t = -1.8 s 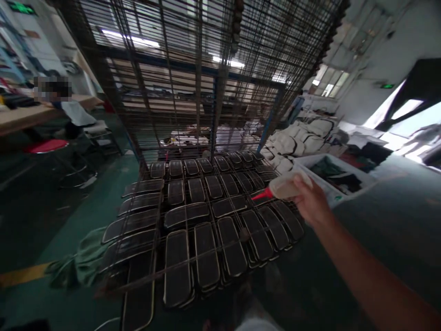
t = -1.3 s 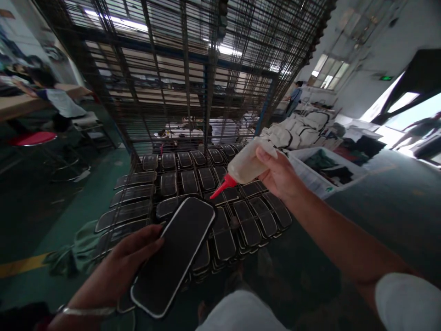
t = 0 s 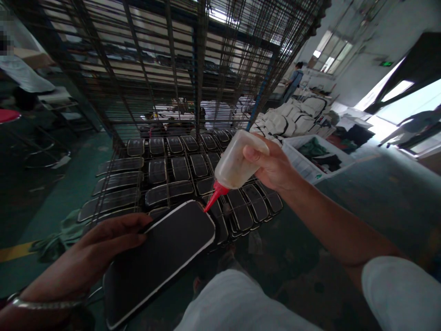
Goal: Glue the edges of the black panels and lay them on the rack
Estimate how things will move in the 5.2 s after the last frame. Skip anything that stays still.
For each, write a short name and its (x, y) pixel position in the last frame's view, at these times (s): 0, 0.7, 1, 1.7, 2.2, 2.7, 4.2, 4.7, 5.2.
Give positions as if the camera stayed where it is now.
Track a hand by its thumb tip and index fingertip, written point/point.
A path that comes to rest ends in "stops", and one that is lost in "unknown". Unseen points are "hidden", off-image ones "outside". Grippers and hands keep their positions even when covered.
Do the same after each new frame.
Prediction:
glue bottle with red nozzle: (236, 163) (247, 164) (246, 168) (232, 197) (226, 227) (223, 239) (234, 216) (197, 236) (216, 225)
black panel with white edging: (158, 260) (161, 254) (163, 252) (164, 252) (160, 247) (156, 235) (158, 224) (170, 212) (179, 221)
left hand: (150, 236)/(149, 221) (156, 238)/(153, 224) (161, 237)/(154, 221) (161, 233)/(154, 218) (153, 229)/(147, 219) (144, 230)/(139, 224) (144, 239)/(130, 236) (185, 220)/(184, 222) (160, 248)/(157, 239)
right hand: (243, 149)/(237, 146) (256, 148)/(253, 152) (255, 154)/(253, 160) (239, 185)/(237, 180) (236, 220)/(229, 193) (232, 243)/(231, 202) (242, 213)/(242, 195) (213, 219)/(201, 220) (222, 205)/(212, 212)

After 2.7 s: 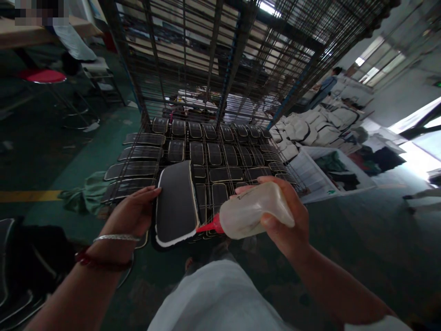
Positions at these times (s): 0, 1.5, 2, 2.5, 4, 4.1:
glue bottle with red nozzle: (249, 211) (252, 200) (212, 211) (233, 205) (264, 145) (265, 150)
black panel with white edging: (176, 202) (177, 193) (188, 186) (194, 197) (195, 213) (193, 211)
left hand: (167, 195)/(164, 189) (164, 204)/(154, 197) (199, 197)/(200, 198) (175, 216)/(174, 207) (184, 216)/(194, 187) (180, 209)/(185, 182)
right hand: (259, 216)/(261, 182) (263, 198)/(262, 184) (230, 199)/(216, 199) (243, 188)/(229, 194) (266, 145)/(262, 122) (269, 146)/(261, 128)

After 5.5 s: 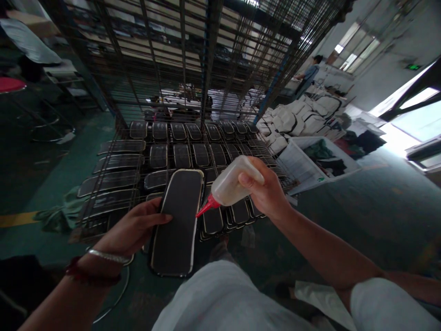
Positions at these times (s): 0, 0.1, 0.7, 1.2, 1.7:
glue bottle with red nozzle: (232, 183) (231, 187) (232, 203) (228, 206) (216, 174)
black panel with white edging: (178, 222) (178, 221) (175, 212) (165, 202) (189, 215)
left hand: (177, 219)/(180, 206) (177, 217)/(180, 204) (172, 208)/(174, 197) (158, 205)/(158, 194) (180, 218)/(183, 201)
right hand: (238, 176)/(236, 164) (237, 180)/(235, 166) (237, 202)/(234, 179) (236, 205)/(236, 189) (220, 170)/(225, 160)

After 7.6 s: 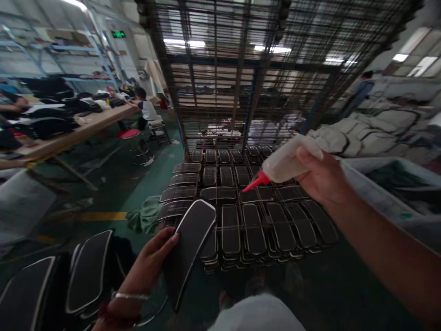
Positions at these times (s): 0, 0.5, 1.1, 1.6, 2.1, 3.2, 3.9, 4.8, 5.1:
glue bottle with red nozzle: (288, 161) (297, 171) (301, 179) (311, 184) (310, 177) (288, 172) (294, 186) (281, 217) (280, 221)
black panel with white edging: (189, 248) (228, 265) (234, 271) (232, 263) (227, 250) (222, 241) (231, 242) (222, 234) (216, 229)
left hand: (183, 234)/(181, 232) (228, 246)/(226, 235) (236, 250)/(233, 238) (234, 245)/(229, 233) (227, 235)/(220, 221) (223, 226)/(214, 214) (229, 223)/(223, 210) (219, 217)/(216, 209) (210, 215)/(207, 207)
right hand: (298, 151)/(295, 151) (308, 161)/(291, 151) (311, 169)/(294, 160) (322, 177)/(303, 166) (321, 168)/(307, 163) (296, 160)/(290, 165) (303, 175)/(298, 177) (292, 212)/(282, 194) (291, 216)/(281, 196)

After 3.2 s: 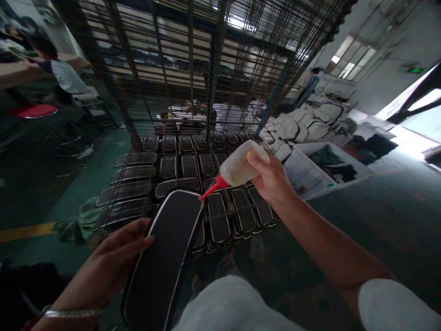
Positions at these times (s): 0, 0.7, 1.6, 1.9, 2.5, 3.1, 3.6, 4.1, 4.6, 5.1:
glue bottle with red nozzle: (240, 165) (246, 181) (231, 220) (228, 227) (240, 207) (239, 203) (195, 233) (210, 222) (211, 219) (250, 169)
black panel with white edging: (164, 259) (176, 257) (168, 247) (161, 242) (157, 220) (157, 221) (160, 222) (164, 224) (167, 225) (168, 255)
left hand: (163, 242)/(156, 224) (174, 234)/(169, 217) (163, 227)/(160, 216) (152, 225)/(147, 217) (140, 227)/(136, 211) (141, 229)/(129, 218) unknown
right hand: (247, 152)/(244, 157) (254, 169)/(251, 171) (241, 216)/(235, 191) (239, 221)/(232, 195) (250, 205)/(252, 182) (248, 202)/(251, 181) (212, 215)/(202, 213) (220, 203)/(209, 207) (215, 197)/(206, 203) (261, 162)/(251, 147)

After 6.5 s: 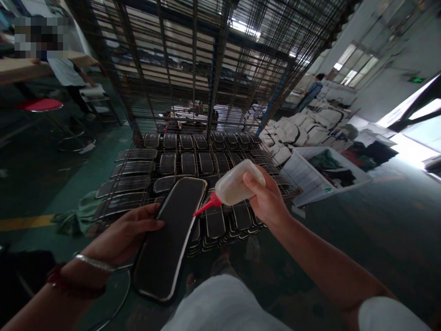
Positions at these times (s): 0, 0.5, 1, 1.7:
glue bottle with red nozzle: (236, 184) (226, 200) (220, 214) (222, 185)
black panel with white edging: (170, 237) (171, 229) (165, 219) (177, 216)
left hand: (171, 226)/(175, 210) (172, 218)/(174, 204) (163, 211)/(162, 200) (170, 216)/(170, 205)
right hand: (244, 173)/(242, 171) (234, 191)/(231, 180) (228, 209)/(226, 187) (229, 176)/(227, 177)

